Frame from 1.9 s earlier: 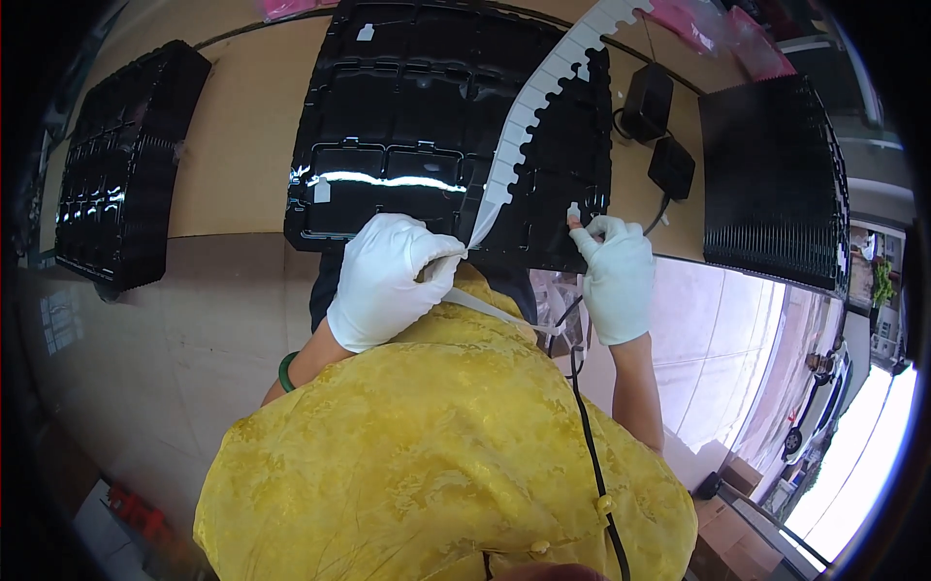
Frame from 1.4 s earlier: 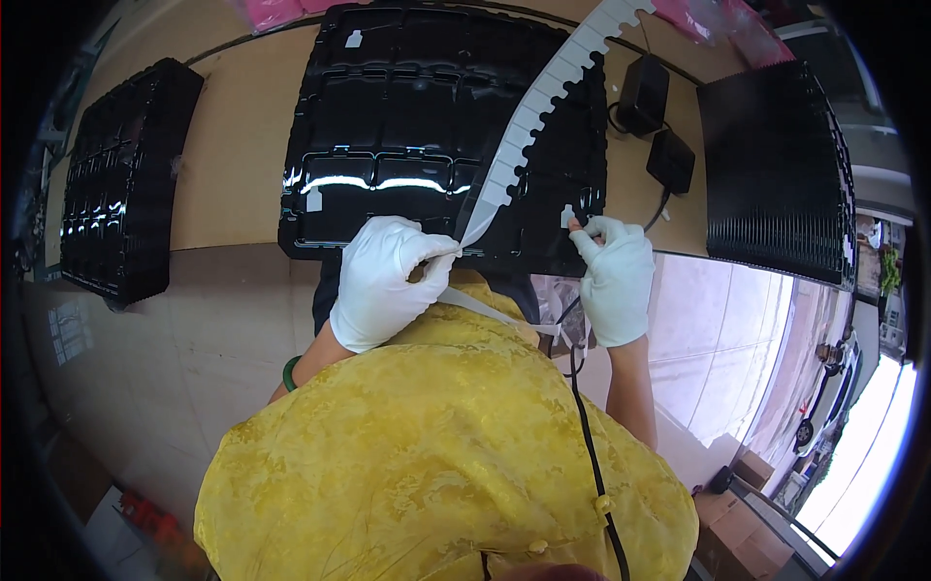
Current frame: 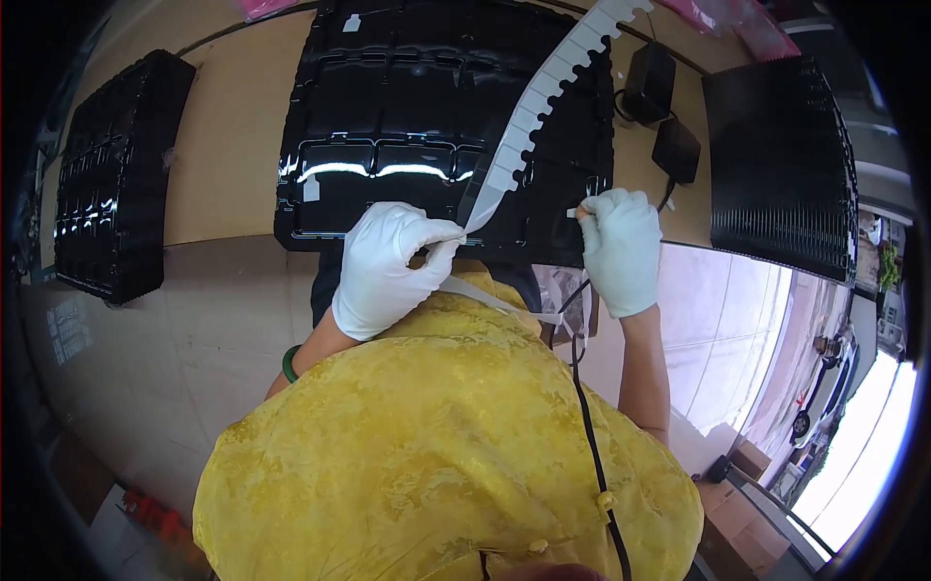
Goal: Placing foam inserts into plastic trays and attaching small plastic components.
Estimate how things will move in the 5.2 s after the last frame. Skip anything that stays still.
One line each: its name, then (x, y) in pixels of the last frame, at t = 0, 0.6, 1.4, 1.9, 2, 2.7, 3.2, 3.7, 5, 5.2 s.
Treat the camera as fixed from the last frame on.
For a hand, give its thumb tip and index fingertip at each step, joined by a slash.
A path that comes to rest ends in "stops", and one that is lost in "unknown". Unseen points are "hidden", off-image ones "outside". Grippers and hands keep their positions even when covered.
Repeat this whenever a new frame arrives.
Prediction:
long white strip of adhesive tabs: (525, 110) (518, 108) (500, 118) (512, 111) (514, 104) (477, 73) (475, 77) (491, 80) (506, 115) (552, 92)
left hand: (448, 239)/(451, 232) (448, 239)/(448, 234) (435, 246)/(440, 240) (434, 239)/(441, 232) (425, 235)/(423, 226) (403, 222)/(397, 204) (409, 221)/(404, 208) (414, 223)/(410, 211) (439, 236)/(441, 223) (474, 251)/(479, 247)
right hand: (582, 206)/(588, 201) (580, 201)/(585, 199) (639, 286)/(637, 281) (639, 273)/(637, 268) (683, 266)/(686, 259) (617, 71)/(598, 59) (593, 54)/(594, 53) (591, 56)/(595, 55) (605, 275)/(608, 266) (723, 276)/(729, 267)

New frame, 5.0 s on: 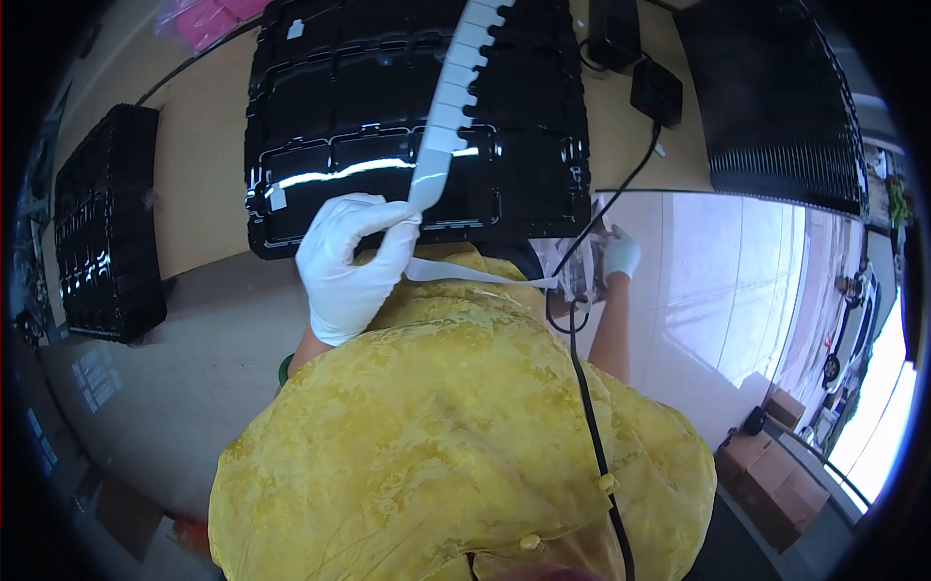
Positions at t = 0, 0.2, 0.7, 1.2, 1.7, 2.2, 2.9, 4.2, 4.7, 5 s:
long white strip of adhesive tabs: (454, 87) (498, 54) outside outside outside outside outside outside outside (536, 11)
small white tab backing: (295, 29) (295, 29) (295, 29) (298, 31) (293, 35) (312, 10) (293, 32) stops
left hand: (409, 224)/(407, 211) (450, 233)/(452, 228) (476, 233)/(473, 222) (480, 224)/(472, 216) (479, 225)/(471, 218) (472, 223)/(464, 219) (474, 225)/(469, 219) stops
right hand: (611, 236)/(612, 226) (728, 222)/(733, 211) (343, 20)/(316, 26) (319, 12)/(327, 8) (319, 18)/(333, 15) outside (312, 15)/(323, 10) (318, 17)/(335, 9) (321, 10)/(334, 7) (318, 10)/(330, 1)

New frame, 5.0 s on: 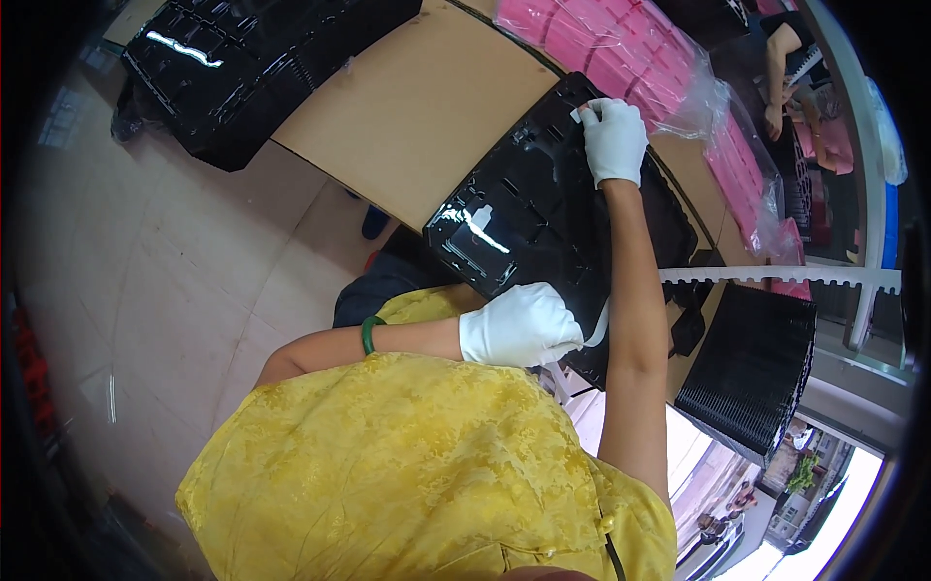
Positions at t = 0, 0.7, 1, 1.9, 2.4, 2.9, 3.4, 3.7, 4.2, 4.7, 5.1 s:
long white strip of adhesive tabs: (701, 273) (703, 271) (677, 273) (658, 272) (675, 278) (678, 255) (681, 270) (682, 265) (685, 271) (698, 280) (822, 281)
left hand: (570, 349)/(568, 342) (569, 346)/(569, 342) (567, 347)/(568, 344) (564, 352)/(569, 346) (573, 362)/(594, 340) (568, 358)/(567, 354) (567, 358)/(573, 357) (568, 358)/(571, 355) (562, 363)/(569, 361) (563, 367)/(565, 359) (625, 279)/(643, 259)
right hand: (582, 107)/(590, 109) (595, 123)/(600, 127) (704, 348)/(709, 343) (680, 425)/(691, 417) (522, 238)/(487, 213) (501, 213)/(505, 204) (501, 223)/(503, 217) (499, 206)/(504, 204) (507, 218)/(513, 216) (619, 425)/(620, 422) (731, 343)/(741, 329)

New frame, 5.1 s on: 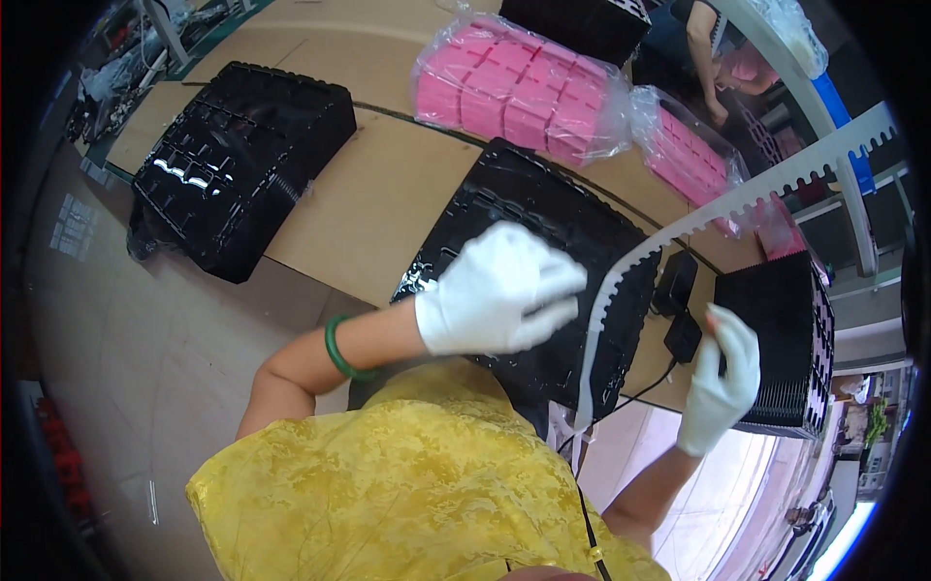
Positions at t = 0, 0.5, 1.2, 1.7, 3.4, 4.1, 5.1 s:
pink slotted foam sheet: (516, 84) (516, 84) (515, 78) (510, 74) (548, 294) (532, 273) (530, 271)
left hand: (562, 306)/(571, 282) (494, 129)/(485, 111) (485, 132)/(451, 94) (478, 131)/(443, 96) (557, 209)/(542, 192) (501, 189)/(490, 166) (497, 189)/(486, 155)
right hand: (707, 329)/(708, 310) (516, 86)/(514, 82) (500, 78)/(500, 79) (494, 81)/(496, 84) (713, 314)/(668, 268) (636, 251)/(645, 239) (633, 256)/(650, 241)

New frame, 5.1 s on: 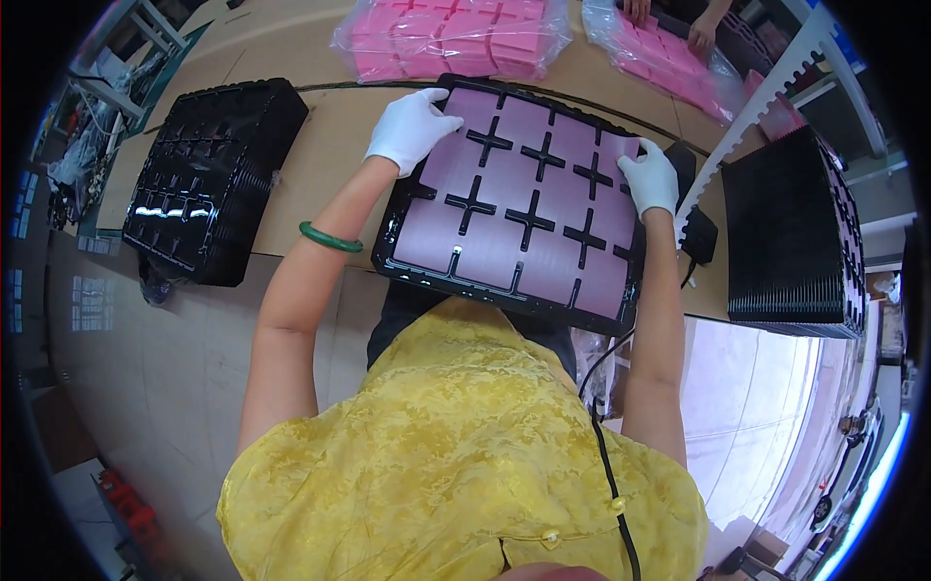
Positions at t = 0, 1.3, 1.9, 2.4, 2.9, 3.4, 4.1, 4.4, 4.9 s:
left hand: (457, 122)/(439, 94) (544, 158)/(530, 126) (546, 265)/(546, 188) (503, 337)/(503, 251) (463, 219)/(436, 192) (479, 179)/(464, 123) (395, 239)/(370, 215) (397, 232)/(383, 215) (309, 237)/(309, 199)
right hand: (622, 158)/(639, 141) (631, 171)/(616, 144) (579, 244)/(609, 201) (568, 326)/(592, 279) (604, 244)/(617, 217) (609, 200)/(620, 172) (640, 325)/(658, 301) (633, 322)/(658, 297) (662, 346)/(655, 314)

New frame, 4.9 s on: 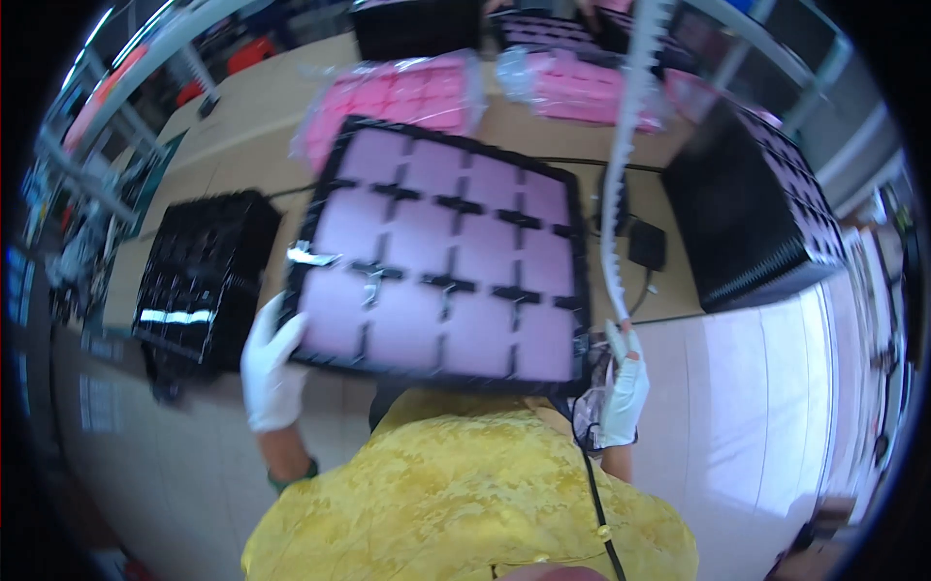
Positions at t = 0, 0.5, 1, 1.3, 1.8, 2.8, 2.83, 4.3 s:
long white strip of adhesive tabs: (623, 138) (623, 138) (623, 138) (623, 138) (623, 138) (632, 190) (627, 189) (475, 236)
black plastic tray: (448, 254) (730, 265) (779, 161) (775, 167) (779, 168) (793, 170) stops
pink slotted foam sheet: (448, 250) (738, 253) (782, 158) (779, 164) (784, 165) (795, 166) stops
left hand: (293, 320)/(289, 290) (533, 264)/(547, 189) (789, 185)/(765, 157) (792, 199)/(748, 157) (798, 213)/(786, 187) (663, 186)/(659, 186) (631, 183)/(630, 188) (500, 251)/(511, 255)
right hand: (632, 350)/(621, 325) (616, 393)/(615, 371) (684, 418)/(679, 392) (766, 346)/(780, 325) (798, 237)/(807, 224) (659, 271)/(674, 245) (637, 272)/(654, 245) (540, 298)/(545, 291)

